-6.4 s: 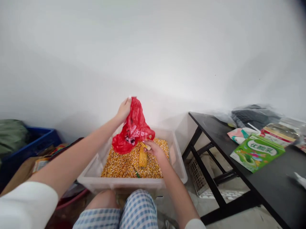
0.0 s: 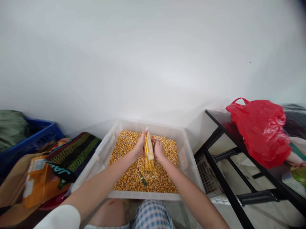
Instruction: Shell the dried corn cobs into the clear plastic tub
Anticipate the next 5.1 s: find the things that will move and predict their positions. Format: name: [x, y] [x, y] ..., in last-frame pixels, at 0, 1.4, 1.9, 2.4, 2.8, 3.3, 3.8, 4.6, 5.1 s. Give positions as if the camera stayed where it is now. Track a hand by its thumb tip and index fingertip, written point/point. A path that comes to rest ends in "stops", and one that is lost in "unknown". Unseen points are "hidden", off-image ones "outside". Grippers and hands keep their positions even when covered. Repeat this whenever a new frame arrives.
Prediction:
partly shelled corn cob: [149, 146] [152, 147] [152, 152] [153, 148] [152, 151] [152, 152] [159, 142] stops
left hand: [148, 131]/[153, 137] [150, 132]/[155, 137] [155, 136]/[157, 140] [153, 134]/[156, 137] [153, 135]/[155, 139] [153, 136]/[156, 138] [160, 153]/[160, 139] [155, 150]/[157, 142] [158, 151]/[159, 143]

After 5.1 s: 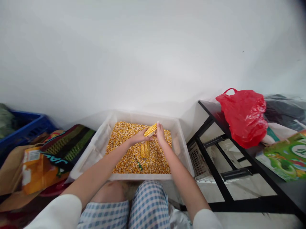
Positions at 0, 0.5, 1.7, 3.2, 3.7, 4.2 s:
partly shelled corn cob: [151, 130] [133, 116] [133, 124] [145, 136] [143, 133] [138, 129]
green-handled screwdriver: [140, 166] [138, 166] [152, 135] [163, 147] stops
left hand: [151, 139]/[152, 132] [136, 119]/[136, 118] [127, 113]/[137, 117] [147, 123]/[152, 125] [142, 120]/[147, 122] [133, 117]/[141, 124]
right hand: [158, 124]/[155, 125] [135, 170]/[141, 167] [150, 137]/[151, 138] [151, 125]/[145, 126] [146, 127]/[141, 126] [143, 128]/[139, 126]

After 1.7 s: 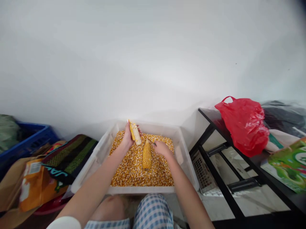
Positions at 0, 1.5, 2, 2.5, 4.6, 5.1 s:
partly shelled corn cob: [135, 133] [148, 145] [145, 142] [140, 138] [143, 141] [146, 144]
green-handled screwdriver: [154, 144] [166, 157] stops
left hand: [130, 122]/[139, 126] [149, 132]/[154, 133] [145, 129]/[149, 131] [136, 126]/[143, 133] [141, 129]/[145, 131] [145, 131]/[148, 134]
right hand: [153, 145]/[153, 147] [153, 133]/[148, 134] [148, 135]/[143, 135] [146, 137]/[141, 135] unknown

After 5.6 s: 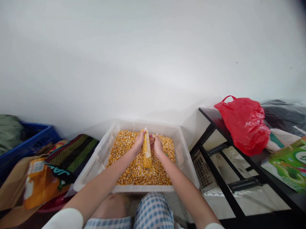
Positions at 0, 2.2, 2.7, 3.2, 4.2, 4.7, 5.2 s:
right hand: [156, 134]/[148, 139] [142, 132]/[137, 136] unknown

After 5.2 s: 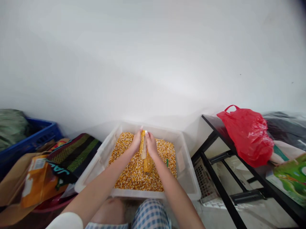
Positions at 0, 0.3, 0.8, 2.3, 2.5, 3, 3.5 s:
right hand: [148, 134]/[145, 134] [150, 134]/[144, 136] [154, 133]/[147, 137] [149, 134]/[146, 133] [149, 134]/[147, 134] [152, 134]/[147, 136] [152, 134]/[146, 135]

